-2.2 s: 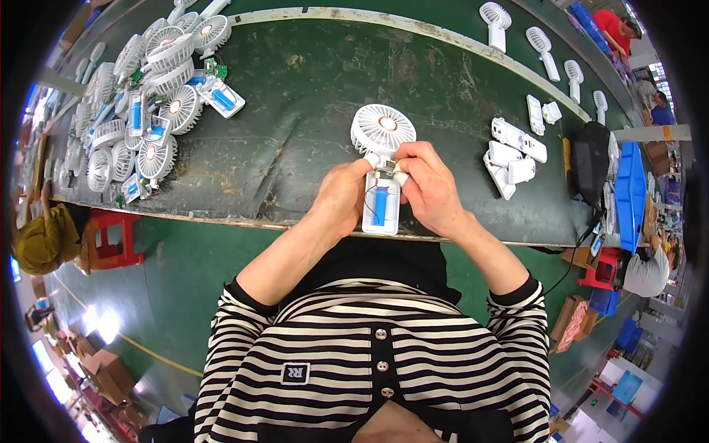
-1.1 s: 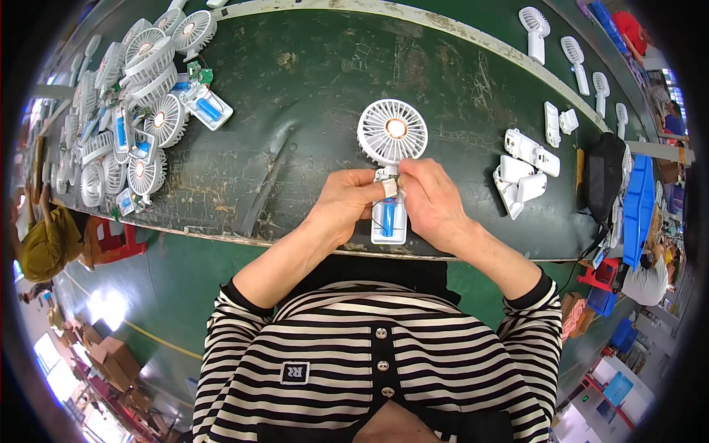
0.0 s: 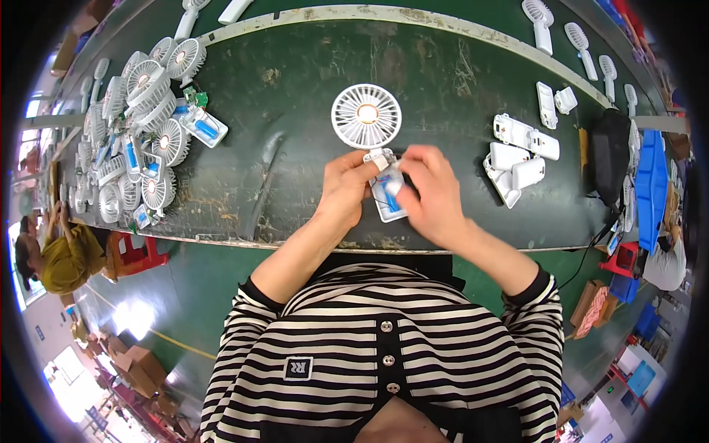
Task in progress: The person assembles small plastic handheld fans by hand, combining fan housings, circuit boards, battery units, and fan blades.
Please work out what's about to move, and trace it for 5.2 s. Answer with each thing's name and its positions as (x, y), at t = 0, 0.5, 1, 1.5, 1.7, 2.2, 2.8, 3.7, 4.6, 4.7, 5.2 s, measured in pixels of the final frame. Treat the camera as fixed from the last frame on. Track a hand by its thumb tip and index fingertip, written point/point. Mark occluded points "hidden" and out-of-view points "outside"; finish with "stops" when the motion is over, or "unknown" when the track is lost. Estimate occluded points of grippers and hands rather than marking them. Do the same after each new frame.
white handheld fan: (376, 152) (366, 143) (374, 149) (375, 145) (377, 147) (375, 154) (367, 158) (366, 164) (374, 166) stops
white plastic handle cover: (528, 173) (528, 173) (528, 173) (528, 173) (528, 173) (528, 173) (522, 175) (487, 127) (485, 144) (472, 156) (414, 180)
pile of white plastic handle covers: (514, 154) (514, 154) (514, 154) (514, 154) (514, 154) (514, 154) (509, 156) (461, 84) stops
left hand: (380, 160)/(386, 157) (376, 158)/(381, 148) (382, 167)/(378, 152) (381, 168)/(381, 154) (382, 170)/(382, 157) (382, 174)/(382, 161) (372, 171)/(378, 166) (368, 173)/(377, 171) (377, 176)/(385, 174) stops
right hand: (399, 193)/(401, 174) (392, 189)/(395, 181) (389, 185)/(411, 145) (407, 161)/(404, 156) (404, 169)/(401, 170) (396, 171)/(411, 166) (515, 197)/(528, 154) (496, 128)/(515, 133) (482, 162)/(496, 138) (471, 171)/(482, 139) (410, 209)/(418, 161)

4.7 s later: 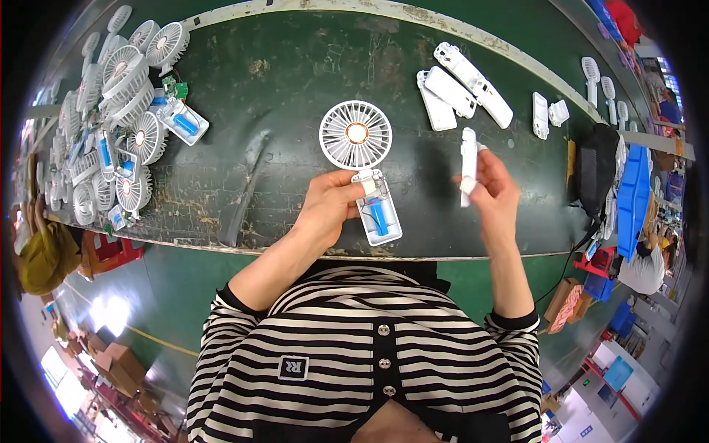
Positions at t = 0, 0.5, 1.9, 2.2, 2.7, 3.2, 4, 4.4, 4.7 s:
white handheld fan: (366, 169) (365, 171) (366, 185) (366, 183) (364, 182) (364, 183) (358, 180) (359, 183) (363, 176)
white plastic handle cover: (469, 166) (410, 189) (403, 220) (382, 218) (376, 215) (375, 220) (376, 219) (379, 222) (380, 216)
left hand: (369, 182)/(376, 178) (370, 185)/(376, 179) (369, 194)/(378, 191) (353, 175)/(375, 182) (359, 175)/(378, 186) (372, 185)/(380, 191) (364, 188)/(375, 184) (367, 191)/(381, 188) (375, 201)/(381, 180)
right hand: (467, 181)/(477, 149) (404, 219)/(415, 169) (407, 240)/(419, 205) (388, 240)/(398, 203) (381, 234)/(393, 201) (376, 235)/(390, 202) (374, 231)/(388, 209) (369, 227)/(368, 219) (371, 223)/(369, 212)

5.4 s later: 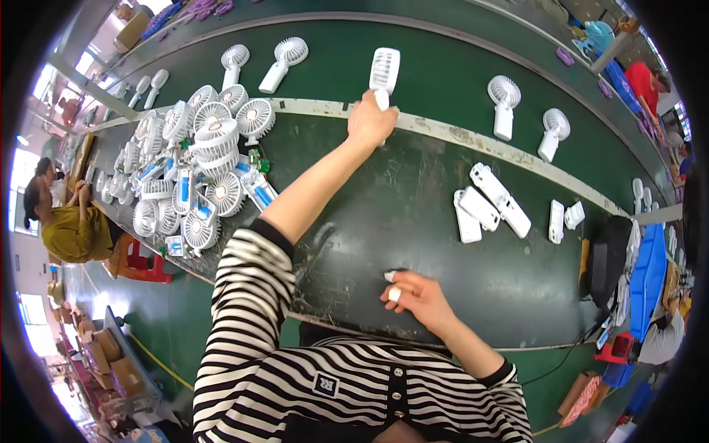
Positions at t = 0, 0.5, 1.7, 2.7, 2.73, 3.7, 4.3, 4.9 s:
white handheld fan: (382, 91) (500, 149) stops
white handheld fan: (206, 153) (206, 153) (425, 253) (430, 272) (426, 273) (413, 267) (385, 249) (391, 261)
white plastic handle cover: (380, 116) (488, 164) stops
left hand: (392, 114)/(374, 99) (349, 134)/(328, 98) (424, 286)/(430, 249) (387, 243)/(392, 256) (387, 243)/(390, 256) (407, 280)/(411, 273) (386, 242)/(393, 248) (387, 248)/(401, 256)
right hand: (393, 293)/(387, 277) (400, 282)/(395, 272) (448, 271)/(457, 242) (480, 250)/(475, 224) (476, 254)/(471, 226) (441, 228)/(433, 216) (411, 284)/(422, 267) (421, 280)/(422, 272)

